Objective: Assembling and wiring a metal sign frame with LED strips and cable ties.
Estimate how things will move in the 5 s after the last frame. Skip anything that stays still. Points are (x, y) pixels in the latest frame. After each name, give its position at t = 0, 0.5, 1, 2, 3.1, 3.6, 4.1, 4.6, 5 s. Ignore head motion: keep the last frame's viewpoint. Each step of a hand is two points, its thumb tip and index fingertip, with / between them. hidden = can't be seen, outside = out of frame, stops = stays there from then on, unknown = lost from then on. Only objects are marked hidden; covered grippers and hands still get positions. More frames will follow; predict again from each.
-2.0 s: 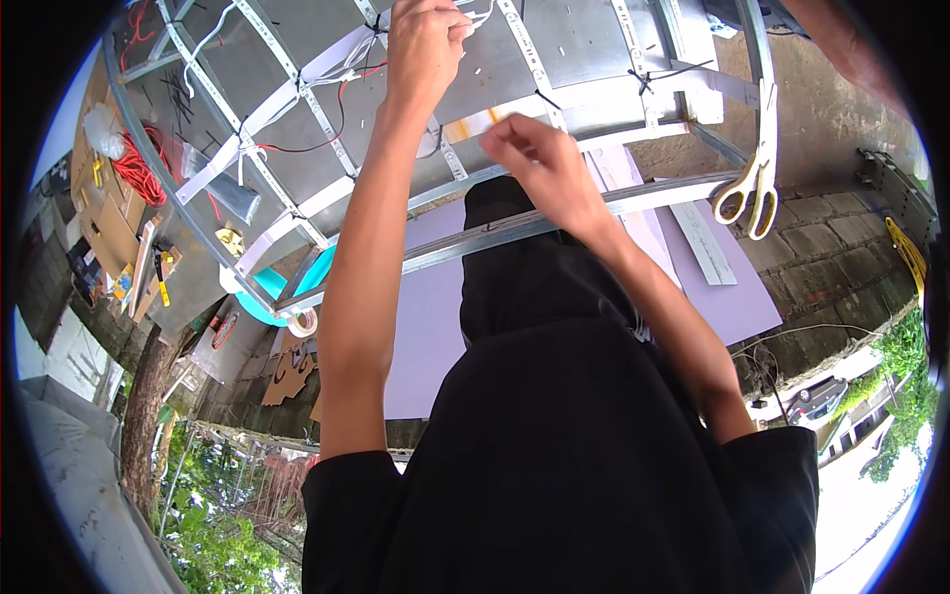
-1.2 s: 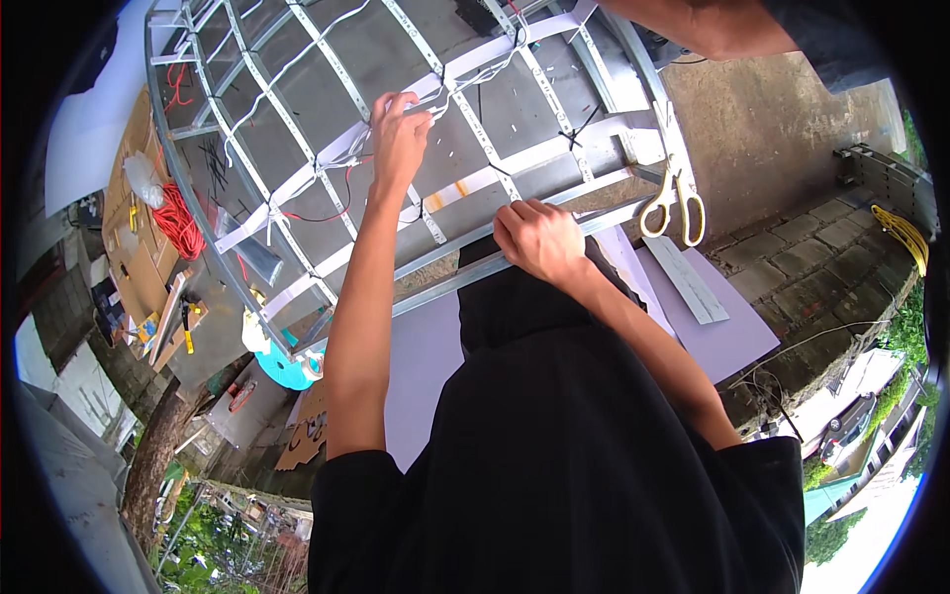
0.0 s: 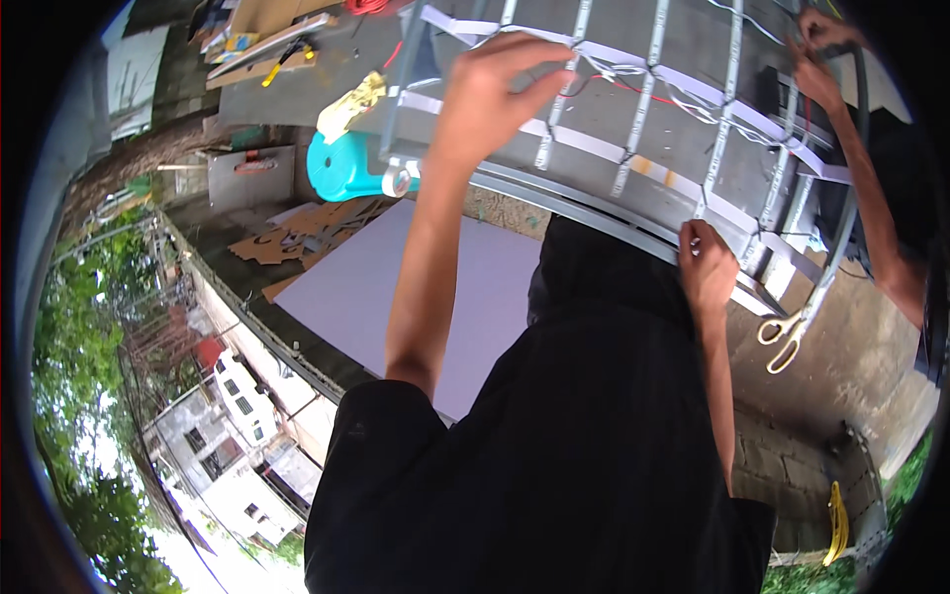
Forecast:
small piece of white tape: (413, 169) (413, 169) (415, 172) (749, 158) (753, 156) (754, 163) (754, 173) (751, 168) (756, 158)
left hand: (564, 75)/(563, 58) (426, 188)/(440, 182) (425, 185)/(429, 186) (734, 160)/(738, 163) (724, 140)/(751, 159) (728, 141)/(750, 163) (734, 138)/(752, 154) (743, 169)/(744, 167) (745, 161)/(741, 153)
right hand: (689, 226)/(692, 230) (710, 226)/(715, 228) (723, 234)/(728, 234) (764, 155)/(760, 150) (759, 166)/(748, 173) (762, 170)/(753, 175) (759, 178)/(752, 185) (753, 168)/(748, 177) (766, 164)/(765, 161)

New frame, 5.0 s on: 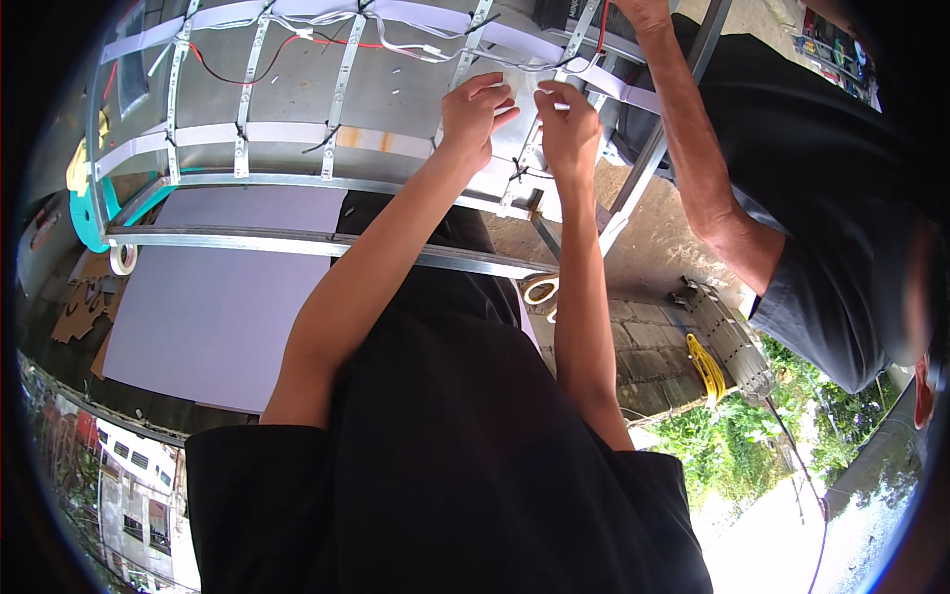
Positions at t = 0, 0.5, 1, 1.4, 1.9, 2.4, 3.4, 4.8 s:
small piece of white tape: (521, 89) (530, 82) (533, 79) (532, 70) (530, 66) (534, 68) stops
white electrical wires: (522, 65) (518, 68) (523, 75) (518, 72) (511, 68) (508, 70) (502, 67) (499, 65)
left hand: (510, 88)/(507, 77) (523, 82)/(522, 74) (524, 78)/(523, 70) (525, 73)/(521, 65) (529, 72)/(528, 69) (531, 73)/(530, 71) (528, 80)/(521, 78) (523, 74)/(521, 68)
right hand: (539, 92)/(540, 86) (545, 71)/(541, 60) (545, 65)/(545, 61) (541, 62)/(542, 61) (542, 57)/(536, 51) (527, 54)/(530, 55) (541, 57)/(524, 60) (539, 50)/(540, 54)

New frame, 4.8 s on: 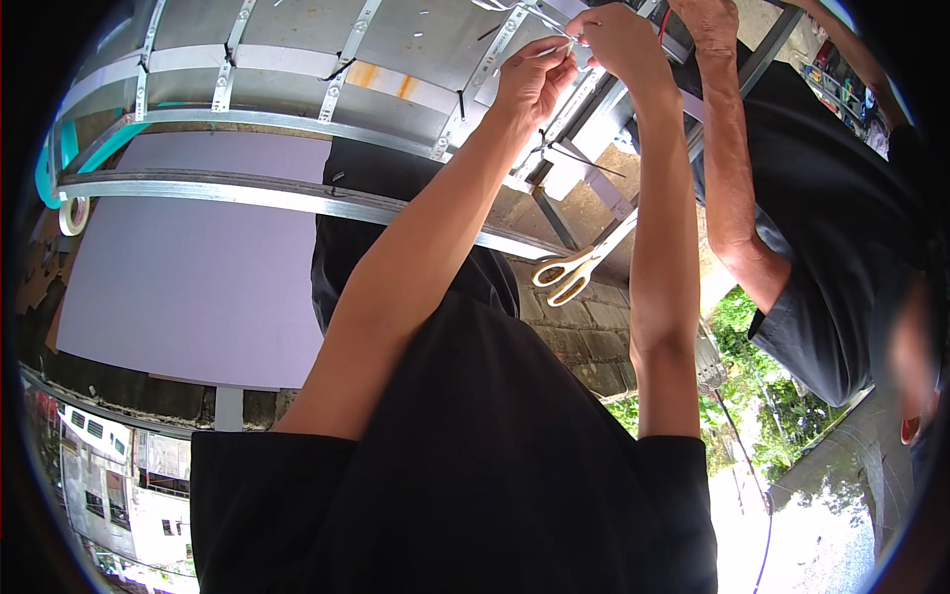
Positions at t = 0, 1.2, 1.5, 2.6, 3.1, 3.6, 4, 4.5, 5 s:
left hand: (561, 44)/(558, 38) (563, 36)/(561, 39) (562, 39)/(560, 41) (569, 50)/(568, 58) stops
right hand: (584, 25)/(582, 29) (579, 30)/(571, 30) (575, 28)/(581, 19) (582, 32)/(589, 31) (576, 36)/(579, 29) (578, 38)/(581, 32) stops

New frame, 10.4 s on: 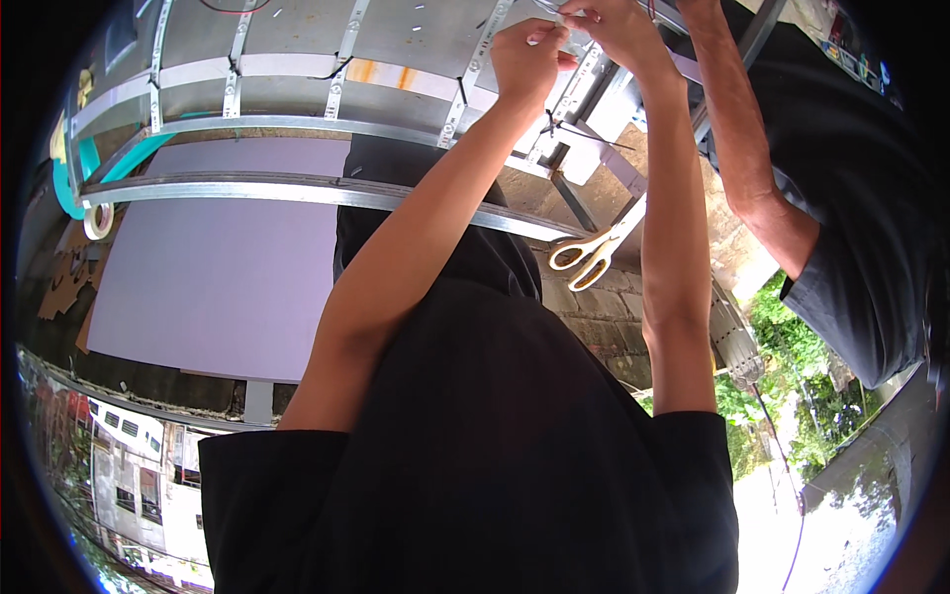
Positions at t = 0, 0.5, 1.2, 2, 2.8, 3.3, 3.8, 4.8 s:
left hand: (567, 30)/(569, 32) (562, 27)/(561, 29) outside/(554, 15) (542, 9)/(544, 4) (539, 9)/(542, 7) (533, 9)/(539, 6) (537, 11)/(548, 7) (534, 6)/(528, 9)

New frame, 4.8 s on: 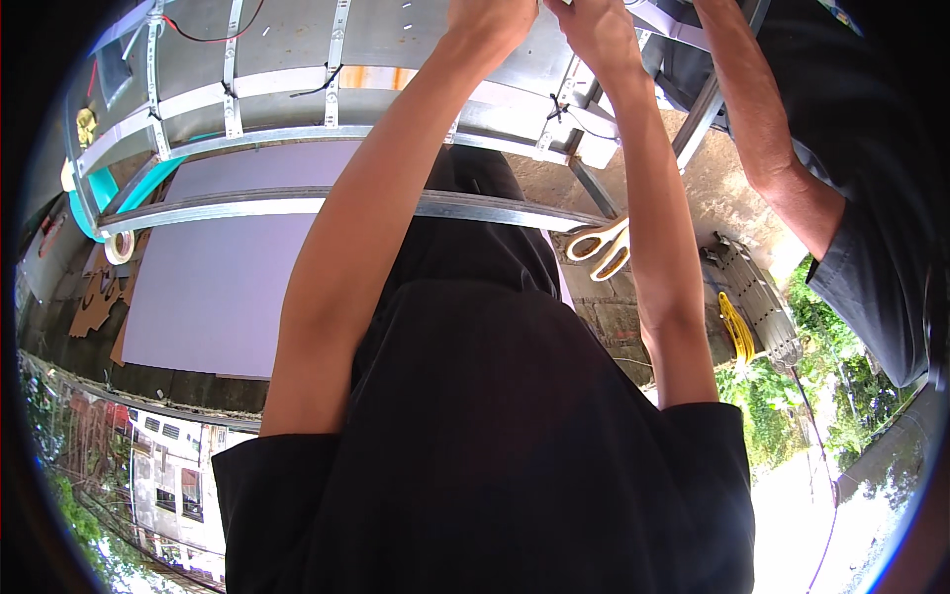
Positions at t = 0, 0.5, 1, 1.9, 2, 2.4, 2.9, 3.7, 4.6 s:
left hand: outside outside outside outside outside outside outside outside (127, 244)/(120, 232)
right hand: outside (550, 14)/outside outside outside (562, 0)/outside outside (615, 49)/(616, 38) (510, 217)/(512, 208) (391, 139)/(393, 125)

